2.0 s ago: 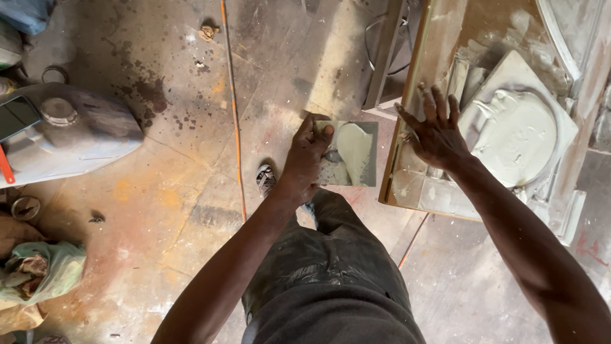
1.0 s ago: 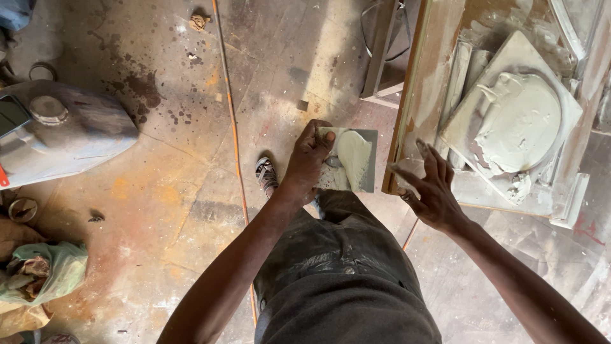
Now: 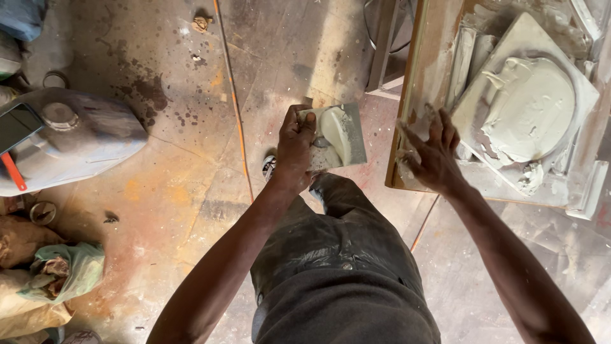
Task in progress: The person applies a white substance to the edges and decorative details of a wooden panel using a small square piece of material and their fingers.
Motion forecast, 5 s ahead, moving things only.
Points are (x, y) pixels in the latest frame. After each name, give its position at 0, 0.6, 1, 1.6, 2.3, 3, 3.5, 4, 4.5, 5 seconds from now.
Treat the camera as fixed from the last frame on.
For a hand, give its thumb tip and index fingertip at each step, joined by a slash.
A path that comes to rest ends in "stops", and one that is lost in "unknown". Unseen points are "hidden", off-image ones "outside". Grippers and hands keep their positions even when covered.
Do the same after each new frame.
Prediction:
small square metal scraper with white putty: (333, 137) (309, 147) (314, 147) (328, 163) (332, 171) (362, 194) (384, 194) (456, 234) (442, 255) (413, 251)
left hand: (312, 112)/(317, 112) (289, 123)/(292, 127) (294, 124)/(300, 128) (315, 138)/(318, 139) (319, 142)/(322, 142) (353, 157)/(362, 163) (377, 149)/(389, 159) (464, 194)/(465, 191) (426, 227)/(429, 215) (379, 234)/(391, 231)
right hand: (402, 152)/(400, 123) (397, 146)/(393, 122) (407, 124)/(400, 107) (399, 197)/(389, 176) (401, 154)/(393, 139) (361, 210)/(398, 174) (438, 180)/(432, 164) (487, 213)/(438, 226) (509, 224)/(473, 225) (451, 255)/(440, 225)

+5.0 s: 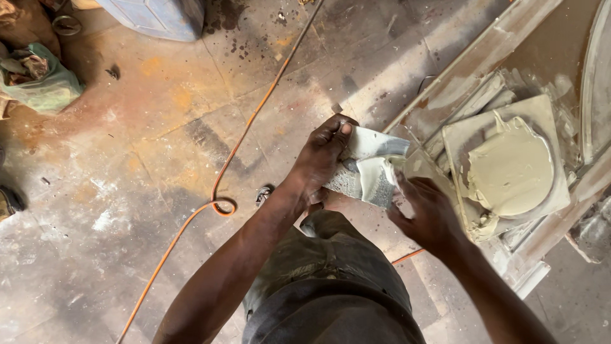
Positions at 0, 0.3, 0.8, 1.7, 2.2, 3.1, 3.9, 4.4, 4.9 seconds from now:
small square metal scraper with white putty: (367, 166) (356, 153) (362, 159) (374, 166) (371, 179) (337, 212) (352, 226) (335, 285) (343, 289)
left hand: (351, 126)/(360, 137) (325, 125)/(340, 132) (326, 139)/(333, 152) (347, 128)/(361, 136) (352, 142)/(361, 148) (323, 179)/(328, 179) (322, 229)/(326, 229) (306, 294)/(308, 291) (313, 297)/(315, 293)
right hand: (391, 209)/(399, 168) (388, 200)/(379, 168) (370, 204)/(364, 163) (404, 193)/(405, 145) (410, 198)/(419, 159) (357, 247)/(367, 199) (434, 238)/(404, 234) (405, 160)/(378, 140) (406, 160)/(381, 147)

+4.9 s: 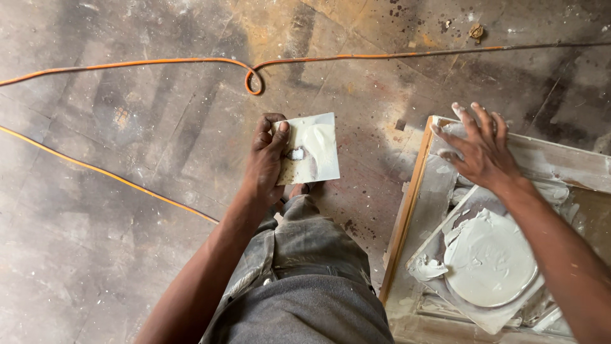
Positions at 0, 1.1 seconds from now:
small square metal scraper with white putty: (306, 148) (336, 169)
left hand: (283, 121)/(286, 124) (317, 141)/(320, 142)
right hand: (442, 151)/(435, 125) (437, 168)/(427, 150)

